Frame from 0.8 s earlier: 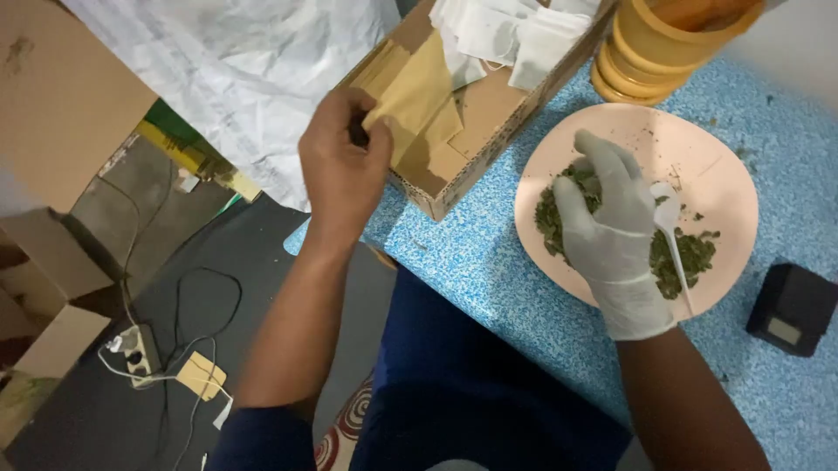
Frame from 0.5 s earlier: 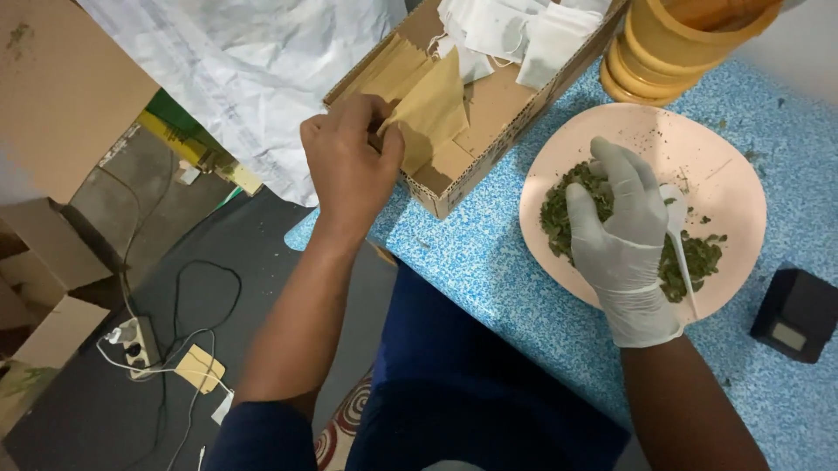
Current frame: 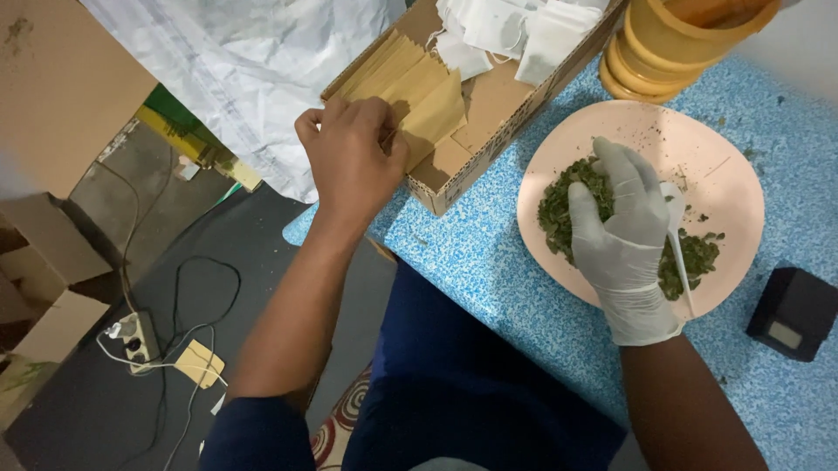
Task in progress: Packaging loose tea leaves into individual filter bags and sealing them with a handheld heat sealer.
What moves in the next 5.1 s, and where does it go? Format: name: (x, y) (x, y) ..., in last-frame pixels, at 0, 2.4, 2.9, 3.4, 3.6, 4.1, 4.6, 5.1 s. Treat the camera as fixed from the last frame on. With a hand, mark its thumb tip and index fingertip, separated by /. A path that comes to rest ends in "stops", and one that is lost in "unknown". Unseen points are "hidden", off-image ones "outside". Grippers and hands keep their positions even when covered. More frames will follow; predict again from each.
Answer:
brown kraft paper pouch: (428, 115) hidden hidden (439, 133) stops
white filter tea bag: hidden hidden hidden (562, 10) (616, 68) (698, 116) (693, 105) (650, 127)
right hand: (582, 181)/(601, 142) (579, 178)/(593, 143) (589, 171)/(603, 137) (626, 171)/(654, 130) (665, 162)/(698, 120) (695, 158)/(738, 110) (710, 149)/(748, 112) (711, 142)/(744, 114)

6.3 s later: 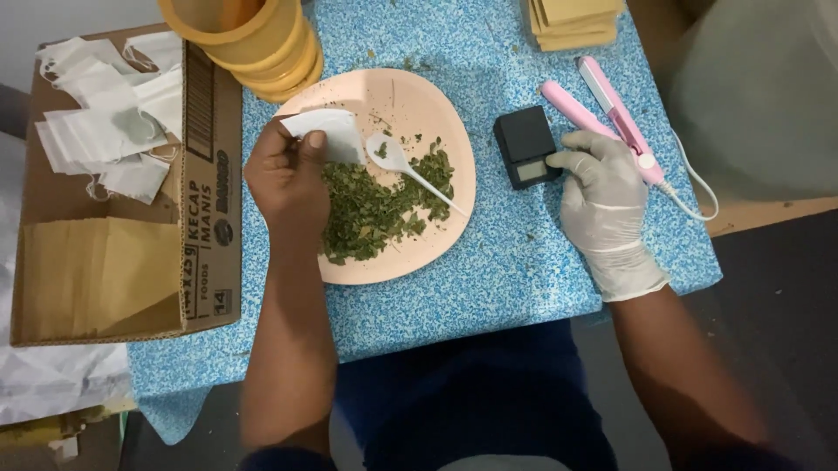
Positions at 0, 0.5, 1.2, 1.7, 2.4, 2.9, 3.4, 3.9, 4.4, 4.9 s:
white filter tea bag: (327, 136) (356, 141) (355, 147) (349, 149) (356, 149) (369, 159) (452, 116) (519, 121) (518, 120) (517, 127)
left hand: (306, 135)/(315, 130) (336, 136)/(347, 132) (341, 139)/(347, 136) (344, 140)/(344, 132) (345, 142)/(346, 128) (365, 151)/(366, 137) (365, 154)/(367, 135) (372, 153)/(372, 138) (370, 153)/(371, 139) (333, 136)/(325, 124)
right hand: (578, 161)/(552, 161) (530, 166)/(522, 140) (375, 143)/(380, 95) (393, 123)/(387, 84) (414, 131)/(397, 113) (392, 137)/(388, 91) (479, 86)/(481, 34) (537, 96)/(539, 52) (528, 95)/(533, 61) (594, 55)/(603, 33)

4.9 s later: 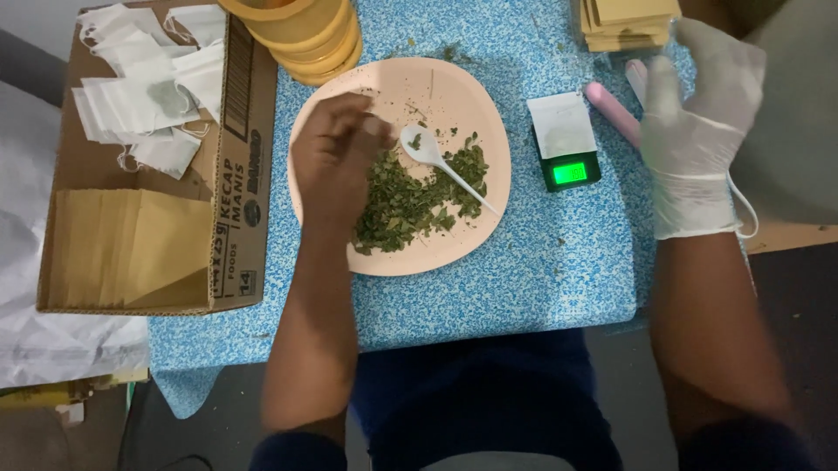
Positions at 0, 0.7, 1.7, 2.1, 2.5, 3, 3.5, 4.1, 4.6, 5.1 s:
white filter tea bag: (562, 126) (562, 126) (562, 126) (562, 126) (562, 126) (562, 126) (562, 133) (504, 121) (413, 145) (397, 136)
left hand: (380, 121)/(371, 108) (310, 104)/(308, 89) (319, 111)/(313, 93) (322, 112)/(314, 92) (321, 109)/(317, 93) (322, 110)/(316, 94) (324, 112)/(320, 94) (434, 155)/(427, 115) (398, 137)/(397, 130) (382, 130)/(384, 116)
right hand: (657, 55)/(668, 33) (697, 75)/(699, 52) (698, 75)/(703, 50) (699, 76)/(703, 47) (603, 78)/(590, 71) (558, 89)/(542, 77) (564, 94)/(543, 85) (525, 94)/(496, 64) (509, 97)/(499, 60) (630, 155)/(650, 123)

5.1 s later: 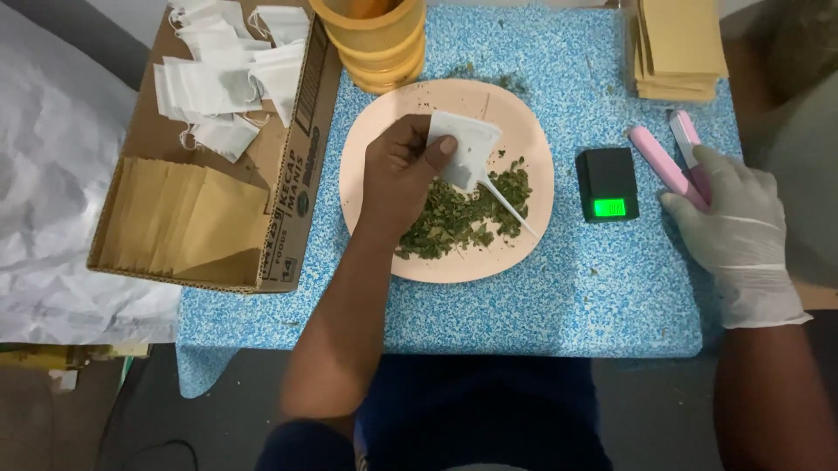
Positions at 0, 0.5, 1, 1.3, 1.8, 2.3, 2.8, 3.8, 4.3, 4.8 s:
white filter tea bag: (462, 149) (479, 165) (486, 173) (486, 177) (488, 179) (488, 181) (489, 180) (490, 174) (490, 166) (489, 166)
pink handheld heat sealer: (681, 170) (682, 138) (529, 175) (525, 172) (525, 170) (528, 170) (530, 170) stops
left hand: (448, 142)/(449, 130) (467, 156)/(468, 145) (474, 159)/(481, 151) (480, 165)/(485, 148) (480, 168)/(483, 148) (482, 167)/(487, 153) (480, 169)/(485, 154) (482, 172)/(482, 148) (468, 165)/(472, 144) (470, 165)/(472, 147)
right hand: (667, 197)/(689, 170) (678, 184)/(690, 111) (530, 208)/(548, 140) (530, 204)/(543, 150) (528, 199)/(540, 153) (528, 197)/(540, 154) (529, 196)/(541, 155) (530, 189)/(540, 155) (532, 187)/(544, 151) (530, 185)/(545, 148)

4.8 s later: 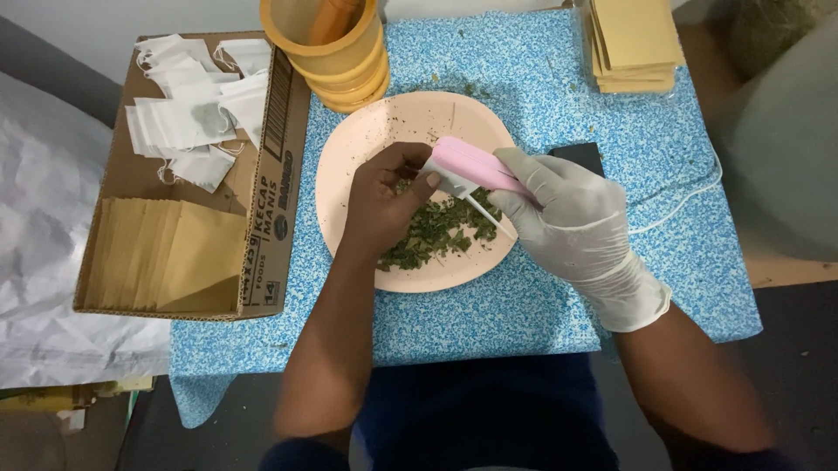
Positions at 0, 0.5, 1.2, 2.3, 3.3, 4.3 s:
left hand: (435, 175)/(436, 156) (437, 177)/(434, 158) (438, 178)/(435, 160) (440, 181)/(439, 158) (447, 183)/(444, 163) (449, 186)/(447, 167)

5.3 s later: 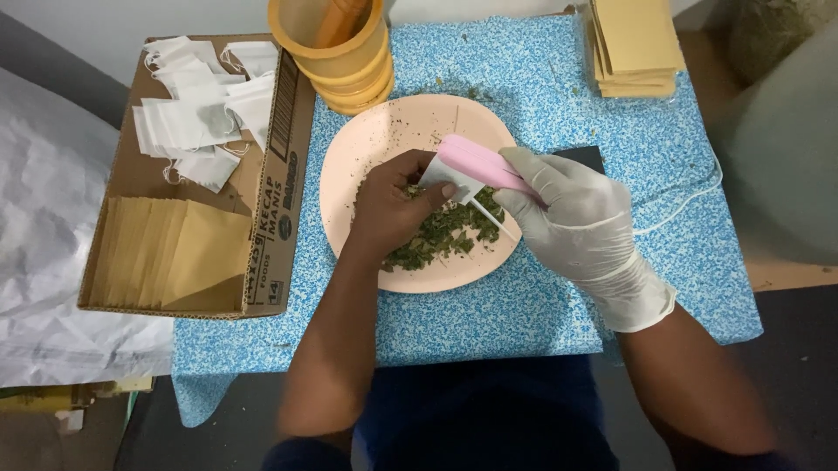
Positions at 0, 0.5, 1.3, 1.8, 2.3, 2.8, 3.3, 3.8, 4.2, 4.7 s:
white filter tea bag: (453, 177) (452, 178) (451, 179) (439, 160) (380, 180) (399, 227) (394, 234) (402, 264) (421, 271) (413, 253)
pink handheld heat sealer: (494, 169) (493, 170) (492, 170) (579, 122) (647, 146) (660, 169) stops
left hand: (453, 188)/(452, 170) (452, 189)/(451, 172) (451, 187)/(452, 174) (430, 166)/(431, 167) (380, 199)/(375, 190) (398, 244)/(396, 227) (391, 249)/(393, 249) (390, 270)/(388, 264) (394, 268)/(395, 269) (386, 257)/(383, 251)
right hand: (501, 188)/(511, 151) (500, 188)/(509, 152) (499, 189)/(507, 152) (579, 141)/(583, 118) (640, 163)/(667, 152) (597, 163)/(599, 134) (414, 218)/(418, 162) (422, 247)/(416, 194) (440, 245)/(433, 204) (446, 226)/(437, 192)

